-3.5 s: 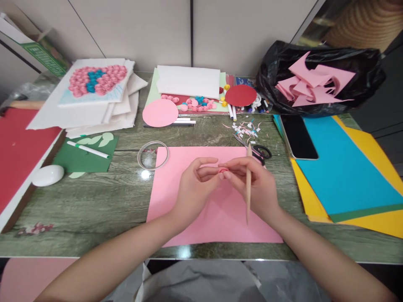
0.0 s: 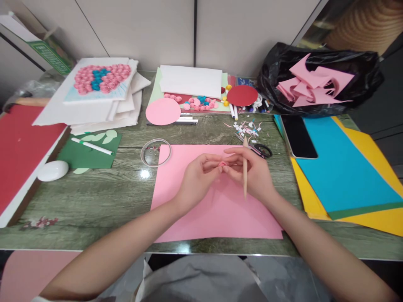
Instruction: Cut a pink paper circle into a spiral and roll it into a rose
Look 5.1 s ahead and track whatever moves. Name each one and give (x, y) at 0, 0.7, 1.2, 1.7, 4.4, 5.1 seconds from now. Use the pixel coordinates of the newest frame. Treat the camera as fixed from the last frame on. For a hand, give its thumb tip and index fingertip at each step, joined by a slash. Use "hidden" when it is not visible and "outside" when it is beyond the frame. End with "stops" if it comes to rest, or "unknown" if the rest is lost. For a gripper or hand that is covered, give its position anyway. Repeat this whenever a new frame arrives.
wooden stick tool: (245, 169) (249, 171) (249, 173) (248, 167) outside (313, 154)
left hand: (226, 168)/(223, 161) (229, 169)/(231, 163) (228, 170)/(223, 160) (227, 169)/(225, 165) (211, 120)/(208, 119) (164, 108)/(162, 101)
right hand: (223, 170)/(225, 155) (225, 173)/(227, 159) (225, 171)/(227, 160) (225, 170)/(227, 161) (350, 147)/(361, 132) (285, 145)/(296, 138)

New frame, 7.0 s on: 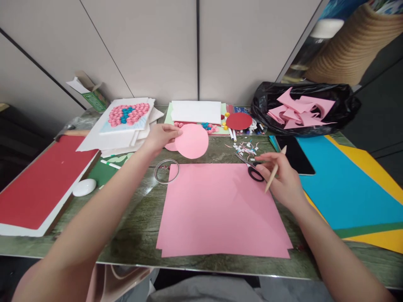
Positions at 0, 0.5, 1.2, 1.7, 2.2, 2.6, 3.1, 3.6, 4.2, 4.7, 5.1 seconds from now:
wooden stick tool: (275, 169) (279, 164) (283, 174) (274, 161) stops
pink paper circle: (191, 141) (242, 171) (225, 171) (222, 169) (215, 161) (213, 159) (213, 161) (213, 161) (212, 161) (215, 165) (215, 165)
black-handled scissors: (251, 167) (251, 167) (251, 167) (253, 168) (250, 159) (252, 165) (251, 173) (249, 172) (247, 174) stops
left hand: (185, 133)/(182, 133) (228, 166)/(223, 166) (209, 171)/(205, 170) (207, 169)/(203, 169) (200, 164)/(197, 163) (197, 162)/(195, 160) (196, 161)/(196, 158) (196, 161)/(196, 157) (194, 160)/(193, 153) (199, 163)/(197, 154) (197, 162)/(195, 154)
right hand: (258, 167)/(262, 159) (246, 161)/(262, 159) (285, 174)/(277, 175) (256, 175)/(261, 173) (257, 169)/(254, 170) (252, 172)/(251, 177) (252, 181)/(261, 188) (251, 180)/(259, 189) (249, 182)/(255, 190) stops

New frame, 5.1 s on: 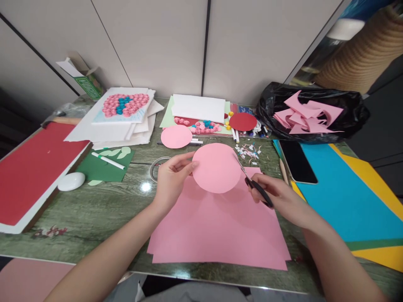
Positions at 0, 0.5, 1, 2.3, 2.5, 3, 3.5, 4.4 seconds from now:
pink paper circle: (217, 168) (213, 167) (216, 174) (212, 173) (212, 174) (215, 181) (214, 180) (212, 173)
right hand: (252, 189)/(255, 198) (254, 191)/(257, 199) (249, 191)/(257, 201) (257, 195)/(261, 203) (256, 195)/(261, 203) (248, 194)/(257, 202) (251, 195)/(257, 202) (255, 197)/(261, 204)

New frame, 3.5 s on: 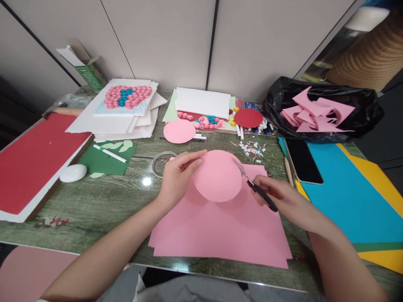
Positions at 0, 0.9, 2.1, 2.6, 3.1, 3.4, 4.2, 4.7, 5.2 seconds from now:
left hand: (203, 161)/(206, 152) (206, 163)/(203, 144) (213, 170)/(208, 146) (211, 168)/(206, 145) (209, 167)/(206, 146) (212, 172)/(212, 151) (209, 168)/(209, 149) (208, 166)/(207, 149) (213, 172)/(212, 155)

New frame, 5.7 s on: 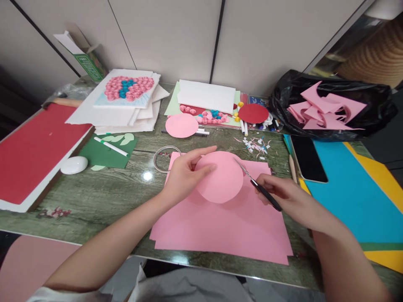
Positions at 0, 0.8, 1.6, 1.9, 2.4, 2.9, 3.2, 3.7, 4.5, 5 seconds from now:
left hand: (216, 166)/(216, 148) (213, 163)/(211, 147) (215, 167)/(216, 151) (215, 166)/(214, 149) (214, 165)/(213, 148) (217, 168)/(214, 146) (221, 173)/(219, 151) (219, 172)/(218, 150) (215, 167)/(213, 146) (219, 172)/(218, 152)

